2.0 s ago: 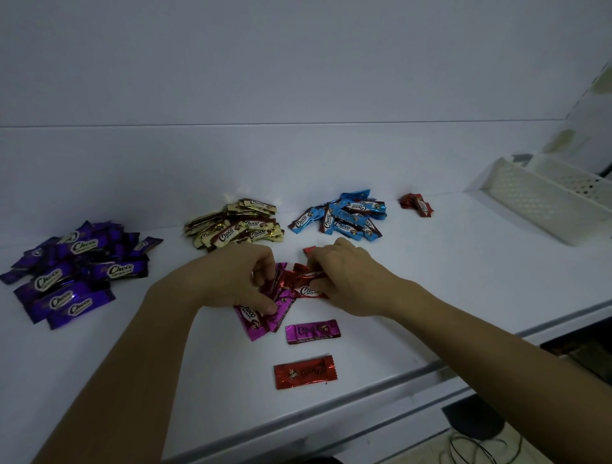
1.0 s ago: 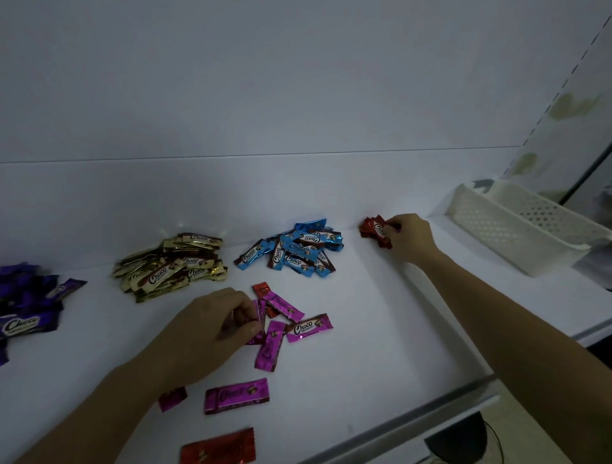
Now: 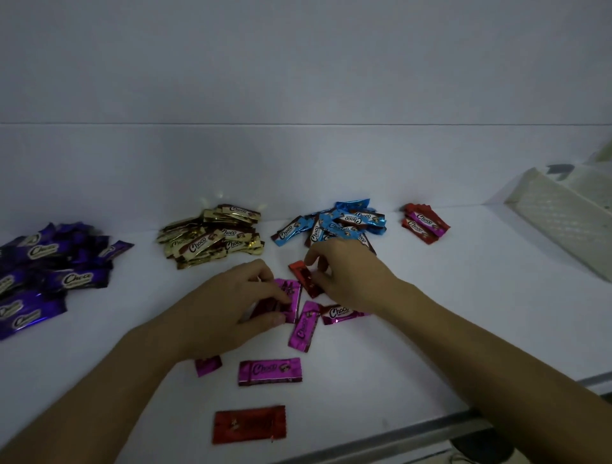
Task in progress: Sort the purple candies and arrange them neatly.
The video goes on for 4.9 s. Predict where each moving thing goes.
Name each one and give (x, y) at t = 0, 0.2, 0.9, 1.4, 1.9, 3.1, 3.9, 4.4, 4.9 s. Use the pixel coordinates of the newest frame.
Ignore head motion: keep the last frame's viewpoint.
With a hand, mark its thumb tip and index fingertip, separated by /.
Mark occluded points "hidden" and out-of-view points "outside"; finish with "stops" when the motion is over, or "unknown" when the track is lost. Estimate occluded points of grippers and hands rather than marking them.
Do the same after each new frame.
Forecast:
red Choco candy: (305, 277) (300, 272) (327, 250) (425, 212) (428, 217) stops
pink Choco candy: (270, 371) (270, 371) (270, 371) (270, 371) (270, 371) (270, 371) (270, 371) (266, 385) (242, 333)
pink Choco candy: (208, 365) (208, 365) (208, 365) (208, 365) (208, 365) (199, 350) (246, 372) (256, 382) (233, 336)
bunch of pink candies: (285, 298) (285, 300) (298, 294) (299, 295) (299, 295) (299, 295) (299, 295) (301, 297) (298, 284)
pink Choco candy: (342, 313) (342, 313) (342, 313) (342, 313) (342, 313) (342, 313) (340, 317) (309, 304) hidden
pink Choco candy: (328, 286) (328, 286) (328, 286) (328, 286) (328, 286) (310, 300) (313, 339) hidden hidden
left hand: (286, 317)/(297, 298) (284, 312)/(292, 297) (286, 310)/(299, 295) (284, 312)/(298, 287) (269, 302)/(283, 284) (196, 346)/(232, 333) (261, 368)/(272, 354) (269, 385)/(271, 373) (251, 329)/(238, 334)
right hand: (314, 269)/(307, 259) (297, 274)/(310, 269) (331, 239)/(336, 253) (433, 205)/(433, 212) (404, 250)/(396, 247) (345, 283)/(333, 268) (348, 325)/(335, 298) (318, 308)/(287, 266) (303, 295)/(296, 276)

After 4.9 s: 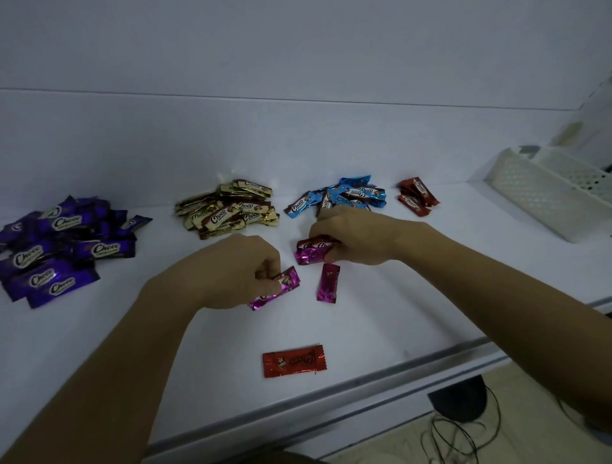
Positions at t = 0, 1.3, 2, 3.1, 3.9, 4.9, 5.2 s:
red Choco candy: (295, 361) (295, 361) (295, 361) (324, 293) (420, 188) (417, 193) (417, 193)
pink Choco candy: (328, 283) (328, 283) (328, 283) (328, 283) (328, 283) (328, 283) (324, 266)
pink Choco candy: (276, 288) (270, 251) (290, 222) hidden hidden hidden hidden
pink Choco candy: (273, 288) (264, 249) hidden hidden hidden hidden hidden
bunch of pink candies: (315, 250) (306, 221) (299, 221) (335, 278) (464, 198) (483, 184) (483, 184)
left hand: (284, 285)/(275, 287) (274, 243)/(266, 249) (281, 234)/(286, 227) (342, 297)/(313, 295) (421, 189)/(417, 186) (322, 232)/(324, 222) (293, 261)/(280, 248)
right hand: (322, 258)/(313, 242) (315, 228)/(315, 224) (299, 224)/(295, 222) (338, 285)/(335, 270) (454, 210)/(462, 211) (385, 221)/(375, 201) (327, 267)/(314, 251)

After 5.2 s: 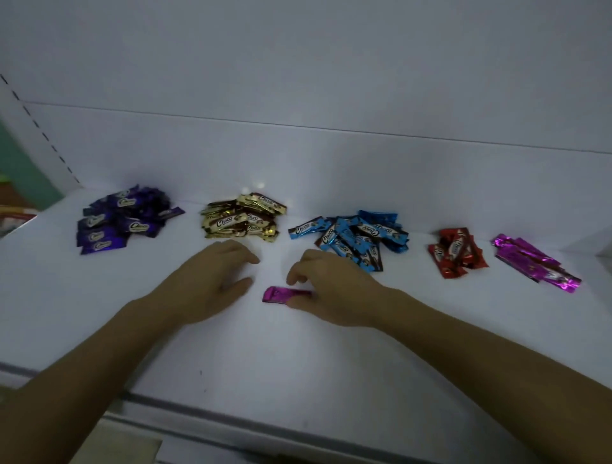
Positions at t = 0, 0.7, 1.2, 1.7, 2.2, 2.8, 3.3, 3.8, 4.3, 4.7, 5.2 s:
purple candy pile: (124, 216) (124, 216) (124, 216) (124, 216) (121, 220) (118, 258) (115, 265) stops
purple Choco candy: hidden hidden hidden hidden hidden hidden hidden (77, 241) (75, 233) (73, 205) (110, 199)
purple Choco candy: hidden hidden hidden hidden hidden hidden hidden (136, 223) (143, 222) (139, 202) (150, 204)
pink Choco candy: (285, 296) (497, 245) (517, 248) hidden hidden hidden hidden hidden hidden hidden hidden
left hand: (253, 280)/(256, 265) (395, 280)/(404, 265) (390, 263)/(394, 250) (152, 224)/(164, 208) (83, 242)/(114, 178) (90, 283)/(128, 216) (70, 247)/(100, 216) (82, 248)/(105, 235) (84, 244)/(83, 233) (74, 211)/(76, 207) (108, 196)/(110, 190)
right hand: (282, 297)/(286, 277) (510, 258)/(511, 251) (504, 248)/(507, 240) (248, 220)/(252, 199) (115, 201)/(130, 179) (114, 239)/(132, 219) (117, 261)/(127, 231) (129, 257)/(131, 241) (134, 224)/(140, 214) (135, 205)/(136, 196) (144, 204)/(149, 200)

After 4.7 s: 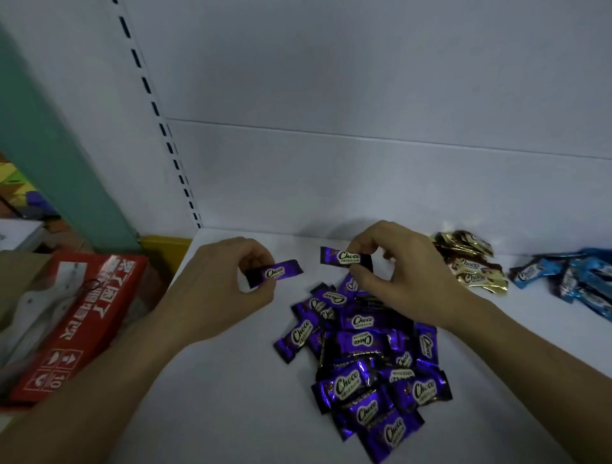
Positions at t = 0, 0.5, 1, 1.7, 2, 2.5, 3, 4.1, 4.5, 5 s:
purple Choco candy: (274, 273) (267, 246) (270, 247) (273, 236) (266, 236) stops
purple Choco candy: (345, 257) (318, 248) (311, 251) (299, 240) (299, 239) (305, 240) stops
purple Choco candy: (327, 295) (327, 295) (327, 295) (327, 295) (327, 295) (342, 299) (359, 287) (339, 245) (342, 242) (346, 244)
purple Choco candy: (297, 337) (297, 337) (297, 337) (297, 337) (297, 337) (303, 327) (296, 327) (270, 253) (272, 246) (278, 255)
left hand: (272, 280)/(273, 273) (261, 241)/(261, 232) (265, 257)/(269, 247) (267, 241)/(267, 236) (267, 240)/(266, 235) (338, 352)/(337, 306) (303, 337)/(304, 320) (258, 265)/(263, 257) (258, 258)/(263, 250) (278, 269)/(280, 258)
right hand: (353, 265)/(350, 252) (322, 251)/(321, 245) (321, 251)/(319, 248) (311, 240)/(307, 241) (312, 235)/(317, 237) (337, 310)/(335, 283) (364, 281)/(367, 270) (350, 245)/(345, 247) (347, 244)/(346, 243) (336, 313)/(324, 296)

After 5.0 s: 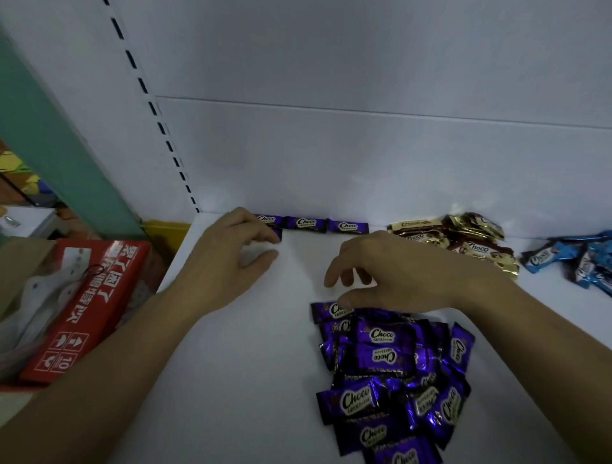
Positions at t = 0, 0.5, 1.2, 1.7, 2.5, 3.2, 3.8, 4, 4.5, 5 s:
purple Choco candy: (333, 310) (344, 293) (350, 264) (345, 255) (345, 243) stops
purple Choco candy: (337, 328) (341, 324) (301, 273) (301, 256) (309, 239) stops
purple Choco candy: (388, 291) (388, 291) (388, 291) (388, 291) (388, 291) (388, 291) (388, 291) (388, 291) (393, 291) (373, 267)
purple Choco candy: hidden hidden hidden hidden hidden hidden (336, 328) (336, 328) (344, 321) (353, 315)
left hand: (276, 254)/(278, 242) (328, 329)/(339, 320) (291, 274)/(294, 265) (290, 265)/(293, 256) (293, 254)/(297, 245) (295, 256)/(301, 240) (267, 259)/(266, 236) (269, 258)/(267, 238) (337, 319)/(354, 298) (339, 313)/(340, 312)
right hand: (335, 298)/(323, 281) (352, 293)/(353, 282) (354, 268)/(360, 259) (360, 260)/(354, 256) (367, 250)/(353, 245) (362, 251)/(353, 241) (404, 270)/(389, 263) (411, 265)/(394, 258) (399, 290)/(381, 275) (379, 278)/(383, 256)

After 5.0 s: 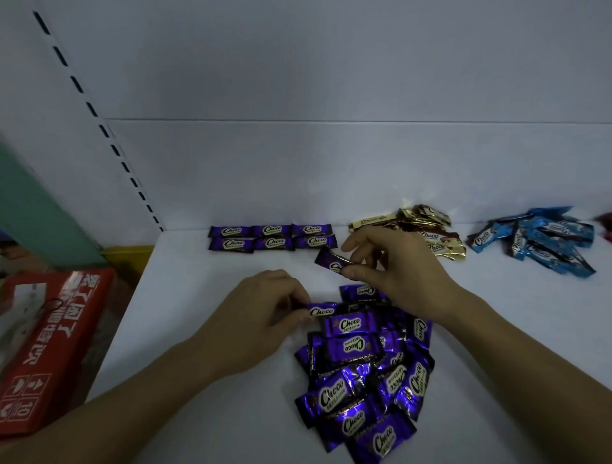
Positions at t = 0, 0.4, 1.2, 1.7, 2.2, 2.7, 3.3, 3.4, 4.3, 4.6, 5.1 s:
purple Choco candy: (335, 262) (324, 265) (296, 280) (273, 259) stops
purple Choco candy: (323, 310) (254, 278) (235, 271) (237, 260) (236, 258) (233, 258) stops
purple Choco candy: (361, 293) (361, 293) (361, 293) (361, 293) (361, 293) (361, 293) (370, 277) (375, 270) (349, 256) (312, 280) (317, 268)
purple Choco candy: hidden hidden hidden hidden hidden (342, 309) (336, 304) (331, 308) (261, 302) (256, 304) (249, 292)
left hand: (310, 310)/(310, 309) (240, 270)/(247, 264) (239, 277)/(244, 268) (230, 268)/(235, 261) (229, 268)/(235, 260) (263, 281)/(268, 269) (344, 314)/(355, 291) (346, 316)/(352, 294) (246, 315)/(248, 312) (257, 315)/(257, 290) (242, 291)/(242, 285)
right hand: (344, 272)/(345, 252) (333, 267)/(327, 259) (303, 283)/(294, 272) (282, 262)/(277, 256) (278, 259)/(272, 252) (362, 280)/(349, 275) (373, 283)/(373, 275) (376, 274)/(374, 268) (347, 269)/(331, 248) (316, 279)/(323, 272) (324, 273)/(321, 266)

